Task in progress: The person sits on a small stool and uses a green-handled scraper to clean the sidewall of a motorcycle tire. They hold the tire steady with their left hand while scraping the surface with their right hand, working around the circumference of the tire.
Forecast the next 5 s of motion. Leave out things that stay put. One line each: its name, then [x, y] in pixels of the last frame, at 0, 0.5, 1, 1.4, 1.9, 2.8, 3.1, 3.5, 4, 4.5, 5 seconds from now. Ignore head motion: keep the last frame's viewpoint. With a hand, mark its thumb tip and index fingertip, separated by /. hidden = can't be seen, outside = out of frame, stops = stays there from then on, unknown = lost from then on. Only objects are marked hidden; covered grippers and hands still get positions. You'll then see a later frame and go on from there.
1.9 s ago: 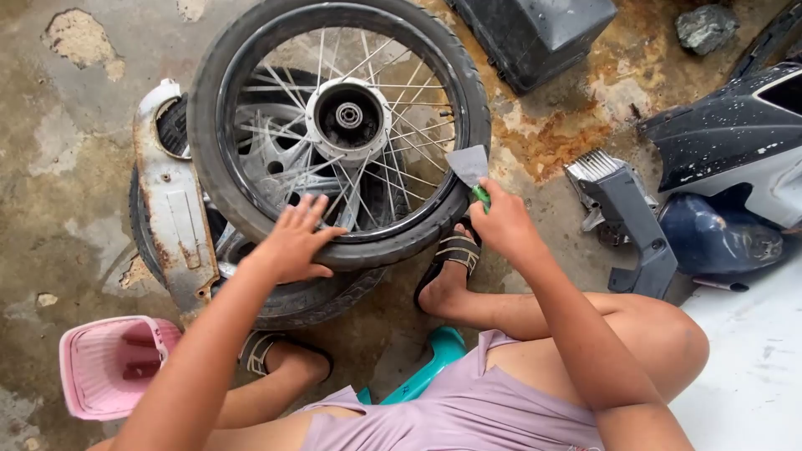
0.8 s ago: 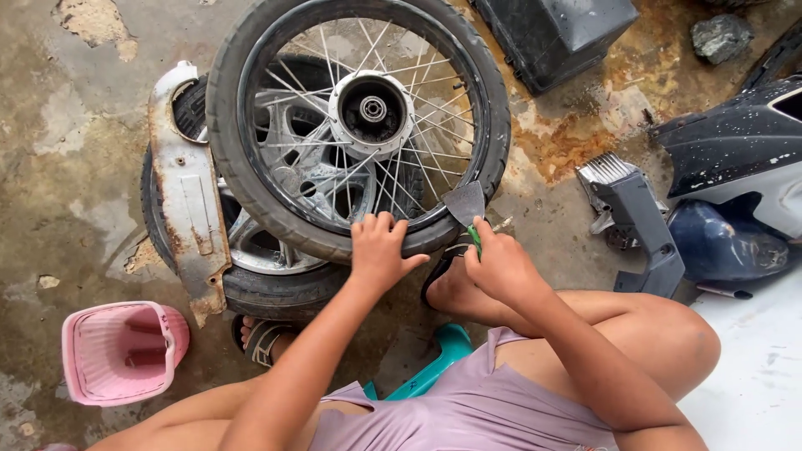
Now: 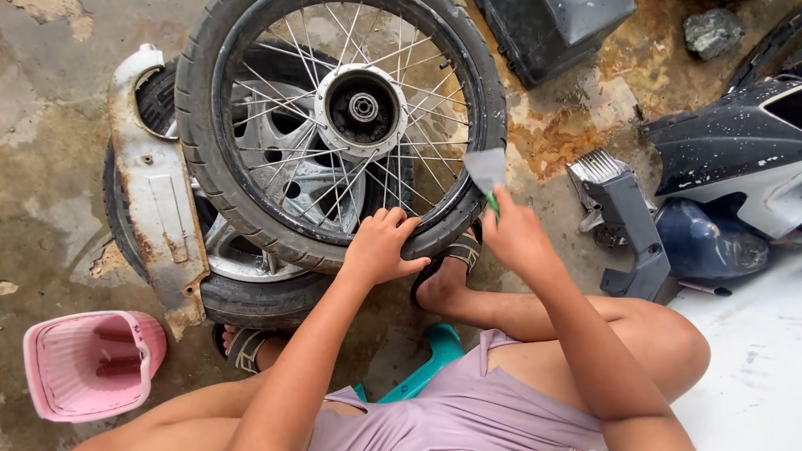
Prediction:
green-handled scraper: [490, 190] [479, 212] [485, 192] [503, 187] [518, 168] [490, 177] [496, 172] [501, 175] [479, 192] [514, 175] [507, 173]
left hand: [425, 262]/[417, 222] [424, 262]/[417, 222] [423, 261]/[414, 223] [423, 260]/[413, 223] [425, 261]/[415, 223] [350, 279]/[342, 223] [353, 279]/[342, 225] [365, 279]/[346, 230] [399, 275]/[379, 231] [427, 268]/[397, 232] [427, 276]/[400, 232]
right hand: [491, 213]/[495, 191] [485, 237]/[484, 213] [488, 219]/[486, 192] [507, 213]/[505, 187] [541, 171]/[563, 141] [492, 160]/[515, 151] [492, 159]/[518, 149] [505, 159]/[529, 148] [480, 179]/[504, 163] [518, 156]/[554, 140] [508, 154]/[535, 148]

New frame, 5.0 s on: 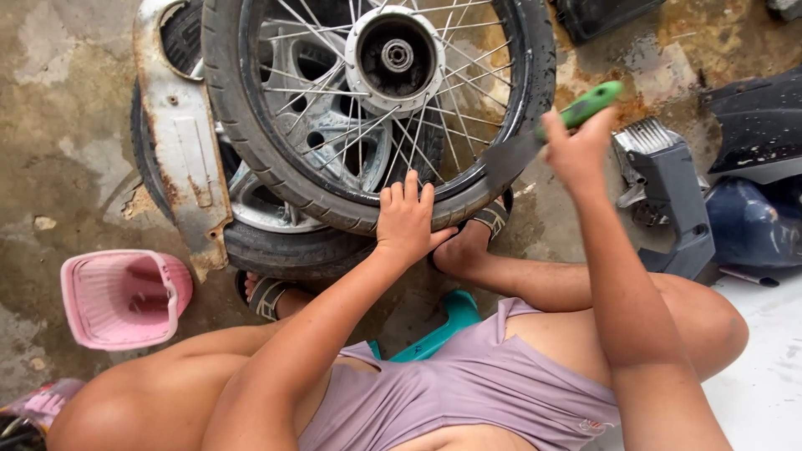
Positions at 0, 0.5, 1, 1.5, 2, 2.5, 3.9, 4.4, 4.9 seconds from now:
green-handled scraper: [548, 130] [527, 145] [558, 130] [544, 132] [541, 134] [523, 148] [560, 124] [546, 135] [526, 144]
left hand: [451, 236]/[427, 188] [363, 232]/[355, 168] [367, 237]/[356, 189] [424, 235]/[403, 194] [426, 234]/[403, 193] [430, 236]/[399, 192] [427, 233]/[404, 189] [425, 237]/[405, 189] [374, 233]/[358, 180]
right hand: [551, 108]/[583, 103] [532, 127]/[561, 112] [562, 109]/[605, 91] [547, 115]/[578, 101] [545, 118]/[578, 101] [524, 134]/[546, 124] [529, 123]/[564, 106] [541, 122]/[595, 99] [531, 141]/[568, 117]

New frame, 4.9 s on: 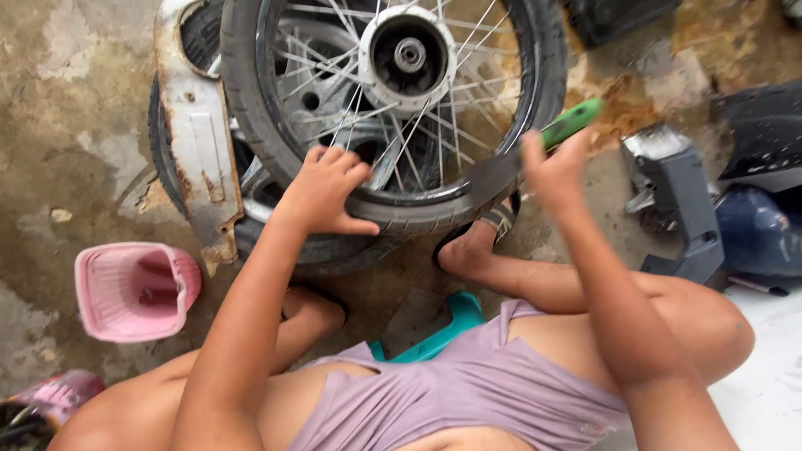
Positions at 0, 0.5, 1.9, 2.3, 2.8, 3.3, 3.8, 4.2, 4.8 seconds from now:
green-handled scraper: [530, 148] [544, 138] [537, 145] [572, 125] [561, 129] [520, 160] [549, 142] [525, 167] [515, 173]
left hand: [377, 234]/[362, 180] [396, 234]/[371, 197] [445, 232]/[415, 202] [451, 227]/[413, 203] [446, 233]/[415, 203] stops
right hand: [535, 145]/[572, 122] [540, 130]/[587, 101] [542, 127]/[573, 108] [578, 106]/[639, 87] [564, 114]/[619, 91] [523, 143]/[572, 118] [534, 140]/[573, 118] [525, 154]/[582, 132] [506, 167]/[554, 142]

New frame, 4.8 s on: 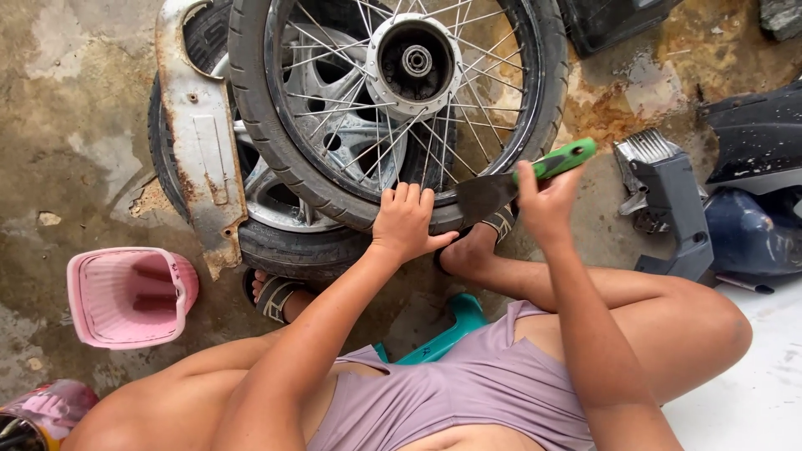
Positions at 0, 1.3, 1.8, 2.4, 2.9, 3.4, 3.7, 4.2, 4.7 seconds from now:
green-handled scraper: [523, 175] [557, 157] [516, 172] [515, 169] [556, 150] [567, 144] [539, 154] [551, 149] [547, 162]
left hand: [452, 236]/[424, 206] [447, 237]/[424, 199] [372, 205]/[341, 171] [403, 201]/[376, 194] [413, 205]/[384, 197] stops
right hand: [513, 169]/[561, 145] [558, 144]/[614, 127] [512, 163]/[551, 145] [512, 158]/[564, 135] [560, 133]/[602, 119] [546, 138]/[594, 115] [537, 137]/[599, 117] [518, 156]/[571, 131] [543, 148]/[601, 135]

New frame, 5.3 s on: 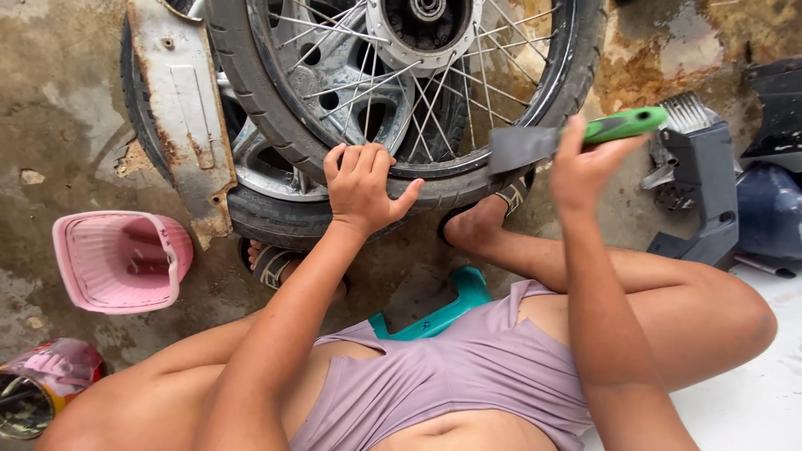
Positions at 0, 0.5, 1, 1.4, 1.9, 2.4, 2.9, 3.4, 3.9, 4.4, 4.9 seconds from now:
green-handled scraper: [570, 137] [511, 159] [552, 138] [561, 139] [558, 144] [568, 128] [584, 83] [572, 95] [556, 113] [569, 111] [598, 90]
left hand: [419, 179]/[389, 168] [418, 182]/[389, 168] [418, 182]/[390, 168] [418, 182]/[390, 168] [395, 203]/[378, 152] [364, 205]/[340, 152] [440, 219]/[424, 182] [444, 218]/[430, 179] [464, 222]/[447, 173] [372, 214]/[352, 157] [437, 217]/[402, 181]
right hand: [568, 121]/[636, 112] [516, 142]/[566, 132] [551, 120]/[620, 105] [530, 132]/[588, 113] [557, 133]/[611, 115] [571, 113]/[644, 86] [602, 27]/[628, 19] [583, 44]/[617, 36] [564, 64]/[601, 55] [592, 60]/[646, 62] [624, 36]/[649, 39]

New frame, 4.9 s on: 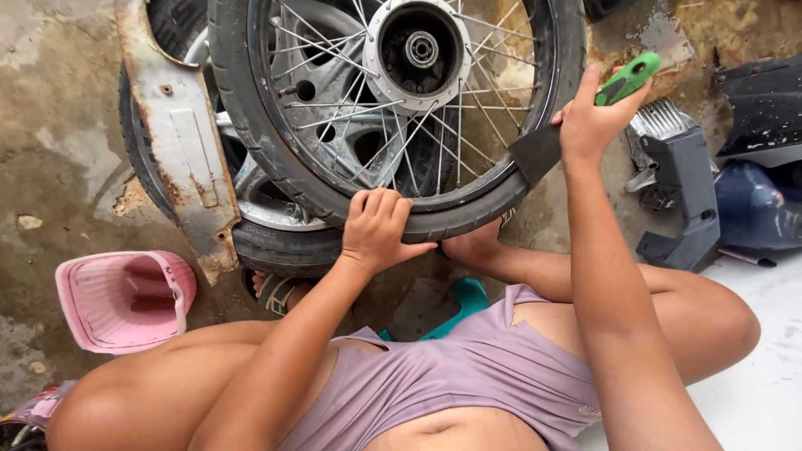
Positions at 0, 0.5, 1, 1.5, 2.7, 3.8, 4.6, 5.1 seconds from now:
green-handled scraper: [579, 114] [582, 115] [560, 127] [542, 154] [526, 160] [547, 146] [576, 135] [569, 129]
left hand: [438, 241]/[403, 209] [446, 240]/[411, 209] [444, 240]/[411, 210] [428, 244]/[414, 208] [430, 242]/[413, 208] [382, 248]/[368, 194] [432, 248]/[406, 211] [431, 248]/[407, 210]
right hand: [598, 67]/[621, 67] [604, 69]/[646, 60] [572, 79]/[627, 77] [548, 115]/[584, 111] [541, 119]/[559, 118] [568, 103]/[619, 105] [599, 93]/[620, 88] [586, 84]/[636, 80]

